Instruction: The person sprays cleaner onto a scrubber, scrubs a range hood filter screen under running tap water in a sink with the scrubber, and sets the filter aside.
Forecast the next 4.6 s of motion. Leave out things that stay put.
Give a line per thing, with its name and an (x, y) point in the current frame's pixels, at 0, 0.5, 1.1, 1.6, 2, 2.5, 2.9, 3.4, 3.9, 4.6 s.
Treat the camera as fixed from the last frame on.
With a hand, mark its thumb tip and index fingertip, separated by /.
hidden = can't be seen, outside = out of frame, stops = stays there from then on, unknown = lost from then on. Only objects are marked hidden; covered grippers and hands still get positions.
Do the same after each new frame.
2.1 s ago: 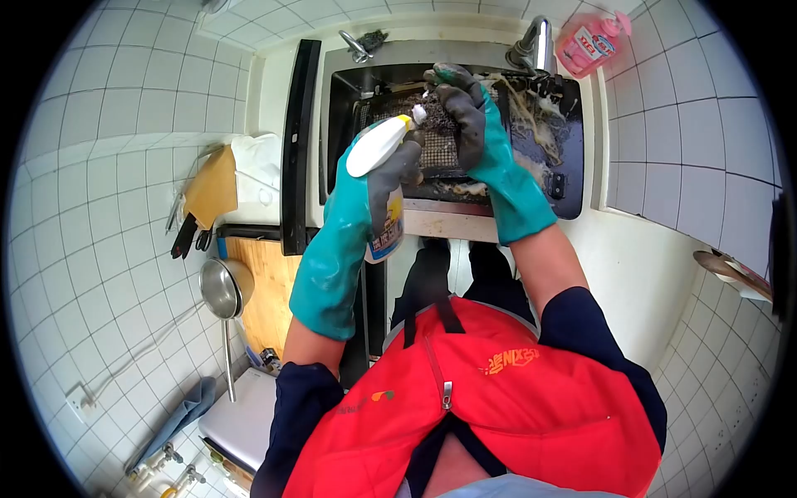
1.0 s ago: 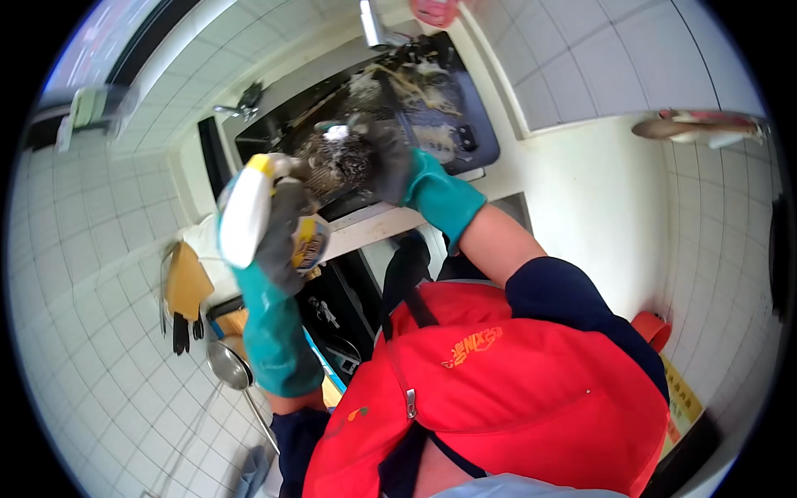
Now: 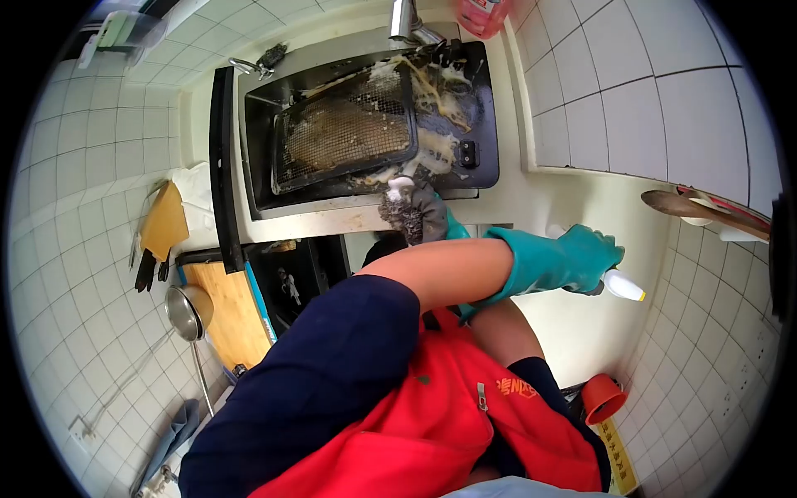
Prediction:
white spray bottle with yellow nozzle: (595, 268) (579, 246) stops
steel wool scrubber: (400, 209) (410, 182) (372, 72) (376, 70) (359, 98) (387, 91) (370, 97) (398, 94) (387, 84) (392, 91)
black mesh filter screen: (344, 131) (344, 131) (344, 131) (329, 133) (346, 153) stops
left hand: (593, 287)/(608, 263) (484, 250)/(509, 213) (298, 185)/(309, 184) (310, 148)/(321, 145) (341, 162)/(351, 155) (342, 169)/(352, 168) (341, 169)/(349, 168) (340, 170)/(349, 163) (338, 165)/(349, 163) (341, 172)/(351, 171)
right hand: (441, 244)/(431, 228) (412, 173)/(402, 160) (366, 73)/(371, 54) (369, 77)/(373, 57) (355, 96)/(351, 82) (381, 93)/(382, 86) (369, 106)/(371, 96) (398, 98)/(391, 89) (375, 93)/(379, 85) (398, 104)/(387, 94)

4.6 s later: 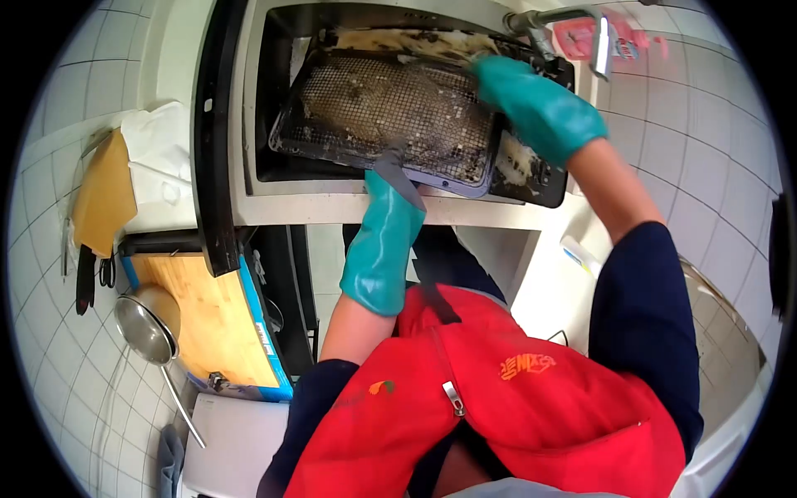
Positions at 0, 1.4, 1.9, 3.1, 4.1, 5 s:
steel wool scrubber: (477, 75) (573, 77) (570, 64) outside (527, 43) (449, 68)
black mesh filter screen: (386, 118) (402, 111) (394, 115) (409, 134) (445, 134) (402, 102)
left hand: (395, 149)/(400, 147) (396, 141)/(401, 135) (396, 144)/(401, 135) (381, 180)/(393, 160) (429, 178)/(445, 166) (410, 162)/(418, 150)
right hand: (481, 92)/(467, 73) (577, 86)/(578, 86) (577, 67)/(571, 48) (513, 2)/outside (534, 47)/(525, 24) (446, 83)/(444, 65)

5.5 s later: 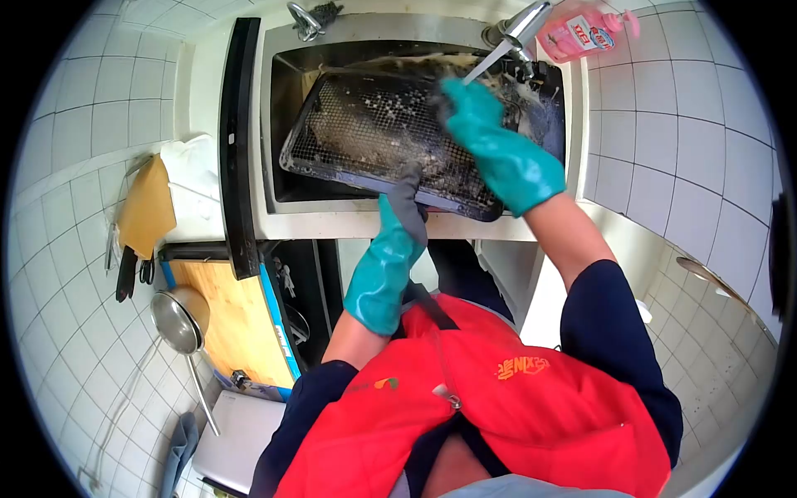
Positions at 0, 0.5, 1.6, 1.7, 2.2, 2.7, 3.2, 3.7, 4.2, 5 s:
steel wool scrubber: (442, 102) (421, 115) (451, 82) (457, 81) (500, 120) (508, 147) (484, 167) (475, 166) (474, 163) (510, 174)
black mesh filter screen: (392, 139) (390, 143) (429, 161) (439, 164) (426, 165) (406, 167) (441, 167) (449, 147) (415, 156) (389, 141)
left hand: (408, 170)/(419, 169) (396, 177)/(404, 162) (399, 185)/(420, 177) (390, 183)/(413, 179) (362, 151)/(381, 158) (323, 121)/(332, 103) (447, 73)/(463, 83) (443, 61)/(449, 69) (364, 75)/(364, 79) (294, 158)/(312, 142)
right hand: (446, 108)/(440, 90) (430, 125)/(424, 104) (464, 97)/(446, 71) (462, 93)/(451, 70) (491, 106)/(470, 99) (498, 163)/(504, 126) (477, 157)/(469, 146) (485, 141)/(479, 138) (474, 156)/(469, 134) (517, 153)/(513, 129)

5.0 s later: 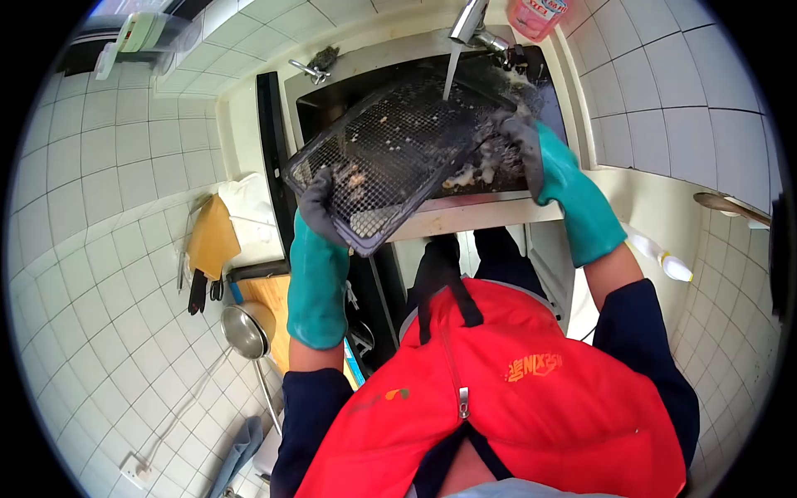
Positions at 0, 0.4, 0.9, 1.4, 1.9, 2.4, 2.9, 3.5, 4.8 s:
steel wool scrubber: (501, 152) (424, 113) (452, 101) (434, 107) (429, 142) (437, 117) (439, 94) (447, 84) (491, 95)
black mesh filter screen: (396, 149) (375, 165) (369, 169) (364, 169) (363, 166) (358, 171) (356, 174) (364, 174) (373, 174)
left hand: (320, 177)/(334, 163) (318, 206)/(330, 181) (320, 216)/(331, 193) (325, 219)/(335, 196) (332, 216)/(341, 196) (329, 221)/(336, 193) (322, 215)/(335, 190) (322, 226)/(335, 198) (289, 215)/(308, 201)
right hand: (499, 130)/(494, 111) (437, 120)/(429, 100) (441, 102)/(442, 88) (434, 119)/(432, 105) (430, 147)/(423, 127) (440, 122)/(434, 107) (433, 85)/(430, 78) (447, 80)/(436, 67) (500, 92)/(480, 79)

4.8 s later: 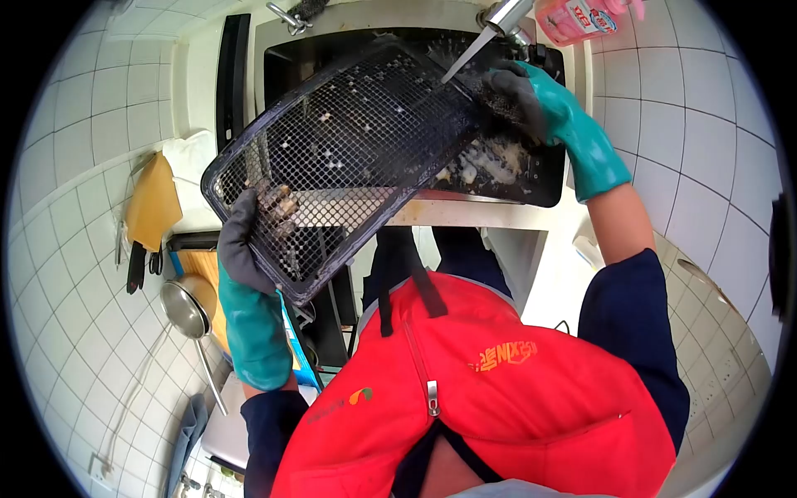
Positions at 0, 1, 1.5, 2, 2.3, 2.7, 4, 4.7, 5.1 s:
steel wool scrubber: (501, 97) (542, 147) (511, 164) (440, 108) (394, 112) (385, 102) (360, 111) (547, 128) (560, 139)
black mesh filter screen: (345, 162) (385, 112) (384, 110) (386, 118) (387, 132) (383, 139) (384, 160) (451, 153) (465, 156)
left hand: (240, 204)/(264, 186) (241, 166)/(262, 147) (421, 139)/(434, 127) (417, 160)/(433, 149) (420, 172)/(438, 169) (411, 182)/(436, 173) (367, 203)/(398, 194) (364, 193)/(375, 199) (371, 183)/(383, 191)
right hand: (512, 97)/(493, 76) (530, 132)/(513, 125) (502, 187)/(493, 134) (438, 113)/(437, 77) (401, 108)/(395, 79) (382, 118)/(377, 93) (364, 112)/(347, 94) (558, 107)/(541, 101) (543, 121)/(528, 112)

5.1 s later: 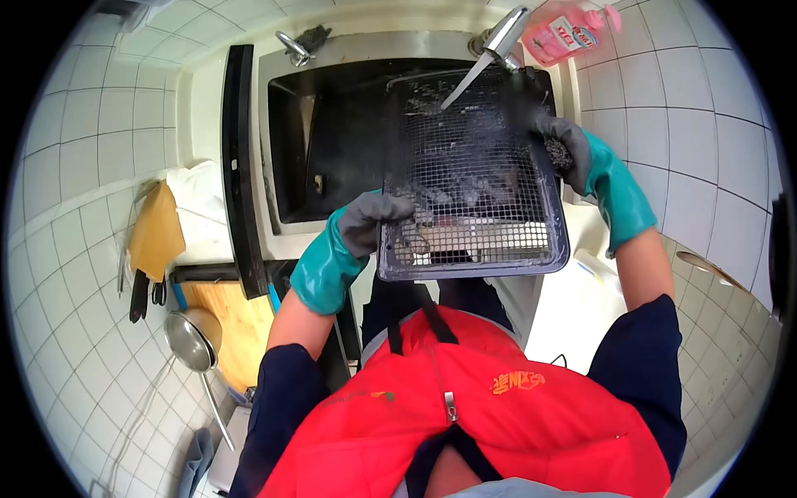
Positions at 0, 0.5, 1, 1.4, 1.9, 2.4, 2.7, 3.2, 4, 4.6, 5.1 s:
steel wool scrubber: (557, 152) (544, 174) (500, 180) (473, 157) (495, 130) (516, 118) (510, 107) (474, 87) (461, 113) (475, 149) (494, 132)
black mesh filter screen: (471, 174) (445, 182) (405, 176) (356, 171) (294, 151) (368, 181) (385, 178) (365, 168) (371, 166) (389, 149) (410, 161)
left hand: (382, 205)/(395, 212) (376, 165)/(384, 168) (314, 202)/(305, 149) (265, 234)/(302, 175) (242, 245)/(241, 216) (292, 255)/(324, 228) (317, 251)/(338, 227) (339, 238)/(352, 216) (368, 244)/(381, 217) (403, 213)/(414, 184) (312, 197)/(349, 181)
right hand: (540, 136)/(525, 129) (524, 189)/(518, 134) (487, 193)/(488, 144) (468, 148)/(453, 122) (493, 133)/(497, 105) (519, 135)/(521, 102) (504, 112)/(504, 80) (466, 69)/(464, 59) (470, 104)/(469, 96) (477, 167)/(450, 126) (484, 136)/(457, 114)

